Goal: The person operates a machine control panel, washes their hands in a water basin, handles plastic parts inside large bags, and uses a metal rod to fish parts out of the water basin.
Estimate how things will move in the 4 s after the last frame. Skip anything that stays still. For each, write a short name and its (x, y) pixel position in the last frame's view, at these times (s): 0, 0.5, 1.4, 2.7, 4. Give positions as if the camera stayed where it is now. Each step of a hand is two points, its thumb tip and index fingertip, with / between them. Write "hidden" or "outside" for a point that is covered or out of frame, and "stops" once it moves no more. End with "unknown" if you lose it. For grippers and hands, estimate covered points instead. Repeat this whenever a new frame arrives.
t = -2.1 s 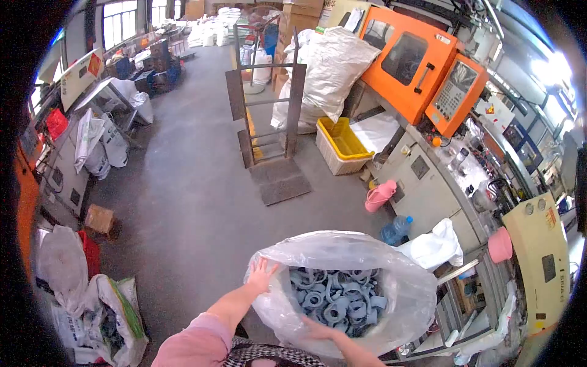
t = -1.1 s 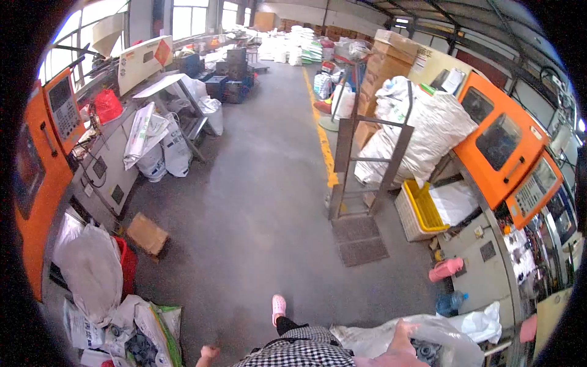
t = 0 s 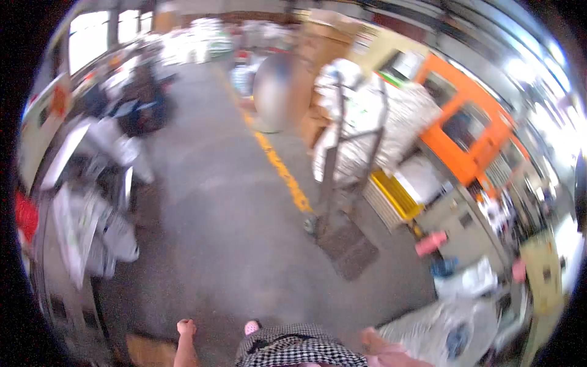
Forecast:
left hand: (193, 323)/(193, 323) (242, 305)/(239, 305) outside outside unknown
right hand: (357, 335)/(360, 335) outside outside unknown

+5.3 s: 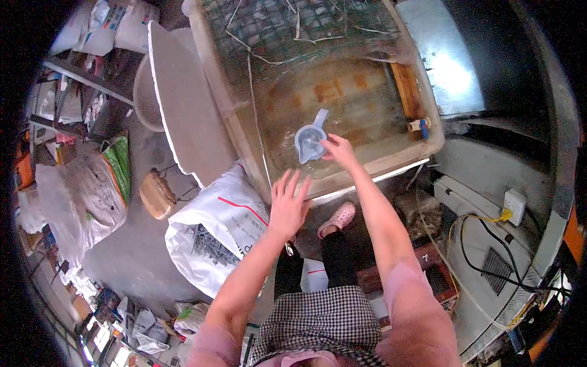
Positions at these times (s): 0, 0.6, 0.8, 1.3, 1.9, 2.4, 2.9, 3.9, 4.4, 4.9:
grey plastic ring part with curved handle: (311, 140) (319, 137) (321, 134) (320, 138) (324, 148) (318, 154) (321, 115) (321, 115) (321, 115) (334, 104)
long metal rod: (263, 158) (263, 158) (263, 158) (263, 158) (263, 158) (263, 158) (263, 158) (265, 159) (350, 180) (379, 204)
thin grey plastic sprue: hidden (295, 128) (308, 121) (302, 119) (293, 155) (261, 168) hidden hidden hidden hidden
left hand: (309, 203)/(308, 180) (325, 169)/(323, 146) (328, 166)/(325, 144) (331, 168)/(327, 149) (320, 173)/(318, 154) (285, 177)/(286, 175) (202, 264)/(199, 258) (220, 293)/(220, 288) (214, 322)/(212, 318) (232, 340)/(232, 336)
right hand: (322, 142)/(325, 136) (331, 147)/(334, 137) (333, 147)/(338, 137) (334, 147)/(340, 134) (329, 159)/(340, 144) (314, 160)/(325, 143) (289, 205)/(295, 193) (273, 229)/(277, 222) (382, 301)/(387, 287) (402, 294)/(407, 280)

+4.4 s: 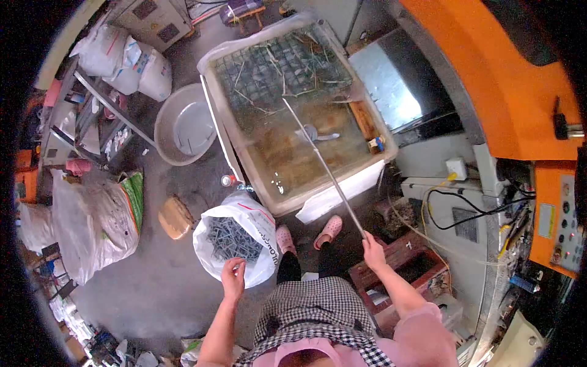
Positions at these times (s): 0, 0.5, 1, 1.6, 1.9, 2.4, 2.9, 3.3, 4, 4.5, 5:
grey plastic ring part with curved handle: (311, 134) (312, 131) (316, 119) (328, 107) (328, 111) (340, 101) (339, 100) (339, 103) hidden hidden hidden
long metal rod: (326, 167) (347, 182) (342, 167) (350, 153) (344, 151) (354, 151) (353, 154) (353, 146) (336, 132) (336, 137) (338, 177)
left hand: (244, 265)/(243, 262) (260, 272)/(259, 269) (267, 270)/(265, 267) (275, 264)/(274, 262) (282, 258)/(281, 256) (284, 251)/(282, 249) (287, 247)/(286, 245) (293, 244)/(292, 242) (295, 238)/(294, 236) (295, 242)/(294, 239) (290, 267)/(286, 264)
right hand: (364, 241)/(366, 231) (379, 237)/(381, 229) (363, 209)/(364, 205) (369, 194)/(369, 191) (367, 190)/(367, 185) (378, 202)/(379, 195) (375, 200)/(375, 195) (370, 180)/(371, 177) (351, 159)/(352, 156) (351, 169)/(351, 163) (345, 216)/(342, 212)

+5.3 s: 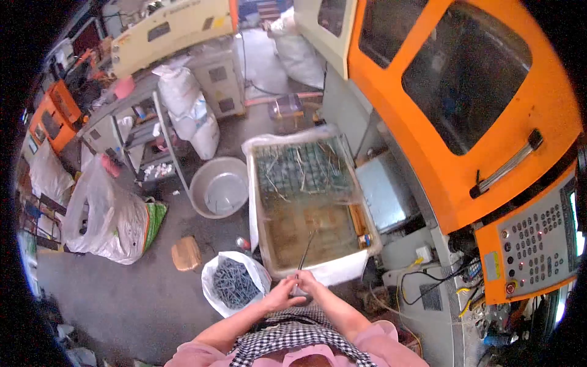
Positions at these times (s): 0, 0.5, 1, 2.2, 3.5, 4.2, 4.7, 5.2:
long metal rod: (304, 260) hidden hidden hidden hidden (280, 277) hidden hidden
left hand: (300, 298)/(298, 282) (255, 298)/(258, 292) (239, 296)/(242, 294) (240, 290)/(242, 287) (264, 274)/(263, 270) (270, 273)/(270, 272) (271, 277)/(271, 278) (267, 281)/(266, 283)
right hand: (294, 273)/(291, 274) (260, 283)/(259, 289) outside unknown

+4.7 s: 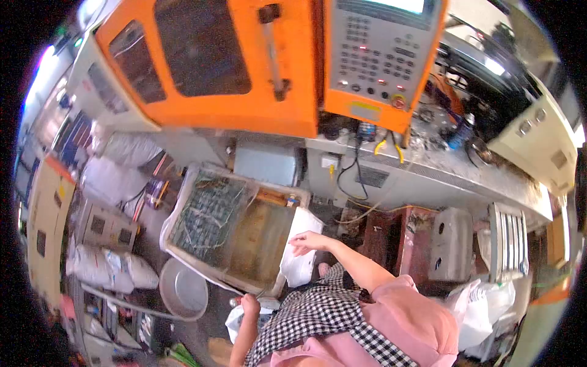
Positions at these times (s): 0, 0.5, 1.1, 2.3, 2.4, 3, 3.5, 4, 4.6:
long metal rod: hidden hidden hidden hidden (228, 290) (252, 269) (281, 233) (291, 200) (303, 192)
left hand: (253, 299)/(254, 299) (256, 304)/(257, 306) (257, 302)/(258, 303) (247, 299)/(247, 298) (249, 301)/(249, 297) (274, 302)/(265, 290) (257, 331)/(249, 325) (280, 328)/(272, 326) (284, 313)/(277, 311)
right hand: (297, 244)/(292, 242) (293, 277)/(293, 270) (306, 283)/(305, 276) (288, 290)/(290, 286) (275, 292)/(281, 293) (261, 287)/(260, 290) (311, 241)/(313, 237) (309, 197)/(315, 198) (325, 186)/(327, 186)

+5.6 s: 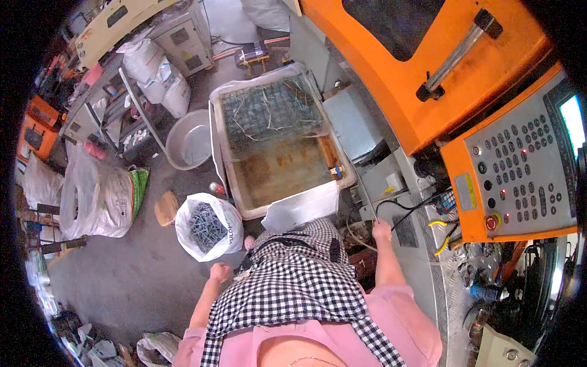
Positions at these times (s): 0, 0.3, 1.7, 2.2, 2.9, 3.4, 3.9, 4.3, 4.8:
long metal rod: (365, 191) (363, 193) (353, 184) (362, 170) (359, 167) (349, 174) (333, 179) (330, 177) (313, 170)
grey plastic ring part with curved handle: hidden hidden hidden hidden hidden (321, 139) (302, 150) (298, 146) (283, 146)
right hand: (378, 223)/(380, 218) (373, 224)/(376, 220) (368, 224)/(370, 222) (371, 210)/(374, 210) (369, 206)/(370, 207) (367, 208)/(370, 205) (360, 213)/(361, 207) (353, 208)/(354, 202) (341, 198)/(342, 196)

